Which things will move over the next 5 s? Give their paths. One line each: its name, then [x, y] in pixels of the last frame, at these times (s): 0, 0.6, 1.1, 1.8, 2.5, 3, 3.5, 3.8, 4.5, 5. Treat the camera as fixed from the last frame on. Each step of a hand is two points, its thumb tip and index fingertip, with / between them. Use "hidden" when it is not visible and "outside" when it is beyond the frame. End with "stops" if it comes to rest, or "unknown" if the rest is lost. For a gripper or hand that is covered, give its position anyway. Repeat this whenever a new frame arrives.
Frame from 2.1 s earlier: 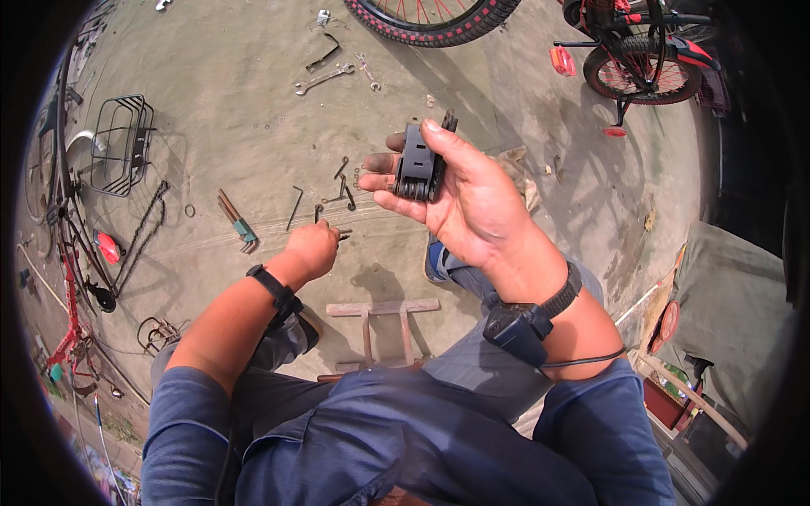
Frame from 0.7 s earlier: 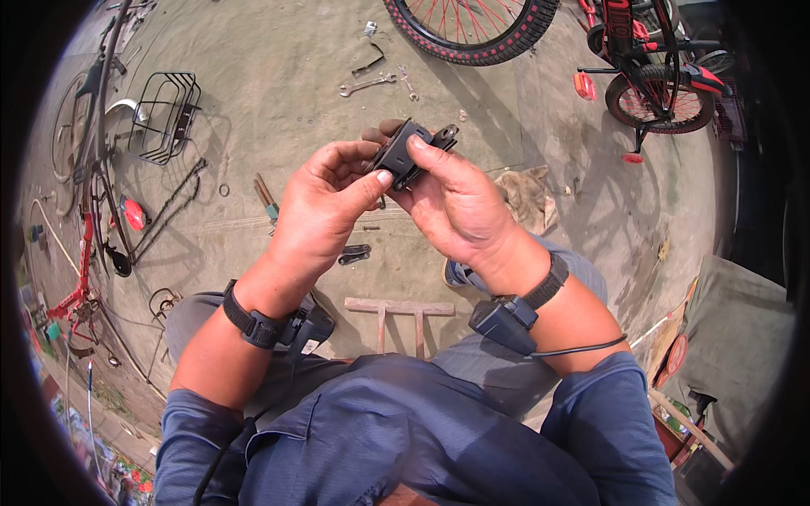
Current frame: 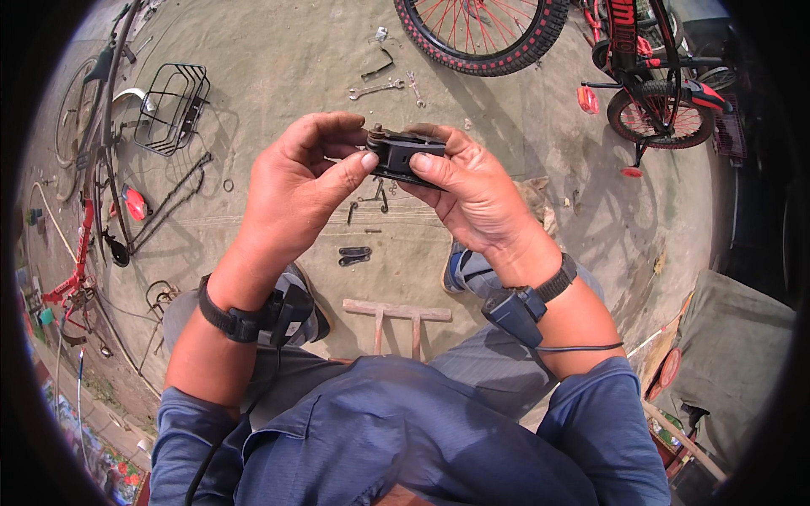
black folding multi-tool body: [405, 157] [404, 156] [406, 160] [409, 162] [410, 165] [408, 165] [407, 169] [409, 168] [416, 173] [421, 212]
black side plate with bolt: [411, 137] [408, 172] [406, 201] [407, 206] [407, 210] [409, 216] [401, 216] [400, 212] [406, 207] [414, 238]
left hand: [375, 156]/[363, 126] [377, 160]/[371, 141] [382, 174]/[378, 149] [384, 175]/[381, 153] [387, 177]/[381, 156] [386, 176]/[383, 155] [386, 182]/[386, 158] [386, 184]/[383, 158] [401, 194]/[394, 161] [409, 233]/[400, 207]
right hand: [421, 156]/[412, 129] [416, 168]/[408, 134] [400, 180]/[400, 150] [404, 179]/[401, 159] [402, 182]/[398, 165] [401, 179]/[397, 154] [406, 179]/[400, 162] [403, 180]/[400, 154] [410, 185]/[405, 159] [418, 228]/[410, 207]

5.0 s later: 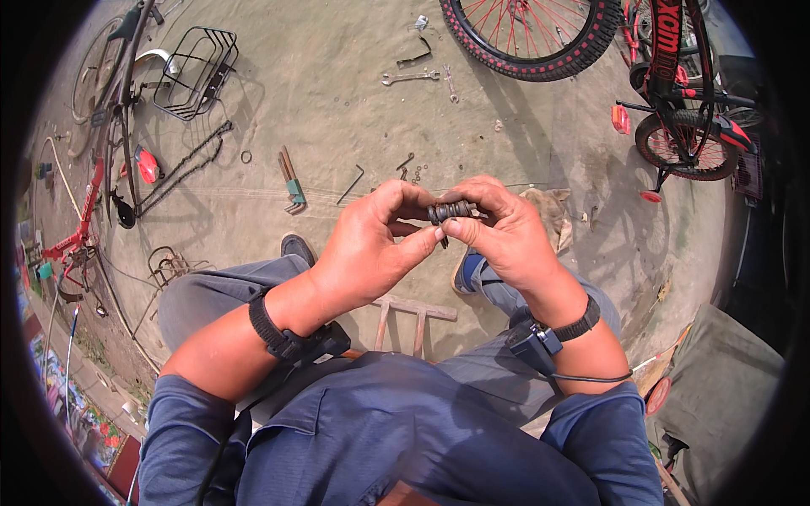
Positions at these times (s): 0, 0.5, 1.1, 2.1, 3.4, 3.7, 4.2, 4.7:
black folding multi-tool body: [454, 213] [440, 212] [438, 208] [441, 213] [468, 215] [481, 204] [486, 208] [467, 205]
black side plate with bolt: [443, 238] [430, 239] [430, 242] [425, 245] [429, 250] [424, 247] [421, 217] [425, 222]
left hand: [439, 232]/[432, 204] [426, 233]/[421, 207] [423, 231]/[418, 204] [425, 232]/[418, 204] [427, 237]/[416, 223] [416, 227]/[409, 211] [397, 196]/[404, 168] [403, 204]/[412, 177]
right hand: [450, 229]/[443, 205] [437, 225]/[430, 203] [435, 224]/[430, 199] [439, 214]/[430, 193] [468, 178]/[446, 185] [489, 166]/[460, 176] [471, 182]/[459, 184] [441, 209]/[437, 196]

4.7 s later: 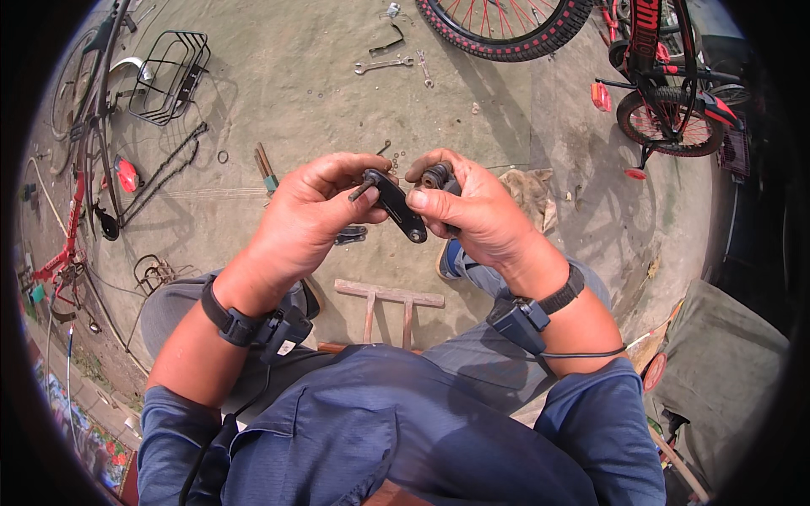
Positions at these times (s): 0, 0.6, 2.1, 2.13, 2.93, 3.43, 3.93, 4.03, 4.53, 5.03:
black folding multi-tool body: [440, 187] [441, 191] [536, 132] [535, 130] [523, 100] [519, 105] [494, 138] [482, 143] [459, 153] [454, 157]
black side plate with bolt: [399, 207] [403, 221] [494, 156] [494, 154] [489, 126] [482, 130] [444, 154] [432, 164] [416, 185] [413, 191]
small dark metal washer: hidden hidden [306, 98] [306, 98] [305, 99] [305, 90] [350, 55] [368, 101] [420, 183] [415, 179]
left hand: [374, 190]/[383, 162] [387, 197]/[379, 176] [304, 103]/[298, 99] [303, 103]/[298, 99] [306, 102]/[301, 100] [309, 91]/[306, 89] [344, 62]/[349, 53] [359, 109]/[363, 89] [409, 201]/[411, 177] [407, 191]/[412, 172]
right hand: [413, 192]/[409, 180] [407, 199]/[403, 184] [511, 142]/[508, 145] [511, 140]/[508, 144] [503, 104]/[508, 119] [502, 111]/[499, 118] [466, 134]/[454, 132] [452, 142]/[443, 141] [428, 159]/[425, 160] [425, 164]/[423, 167]

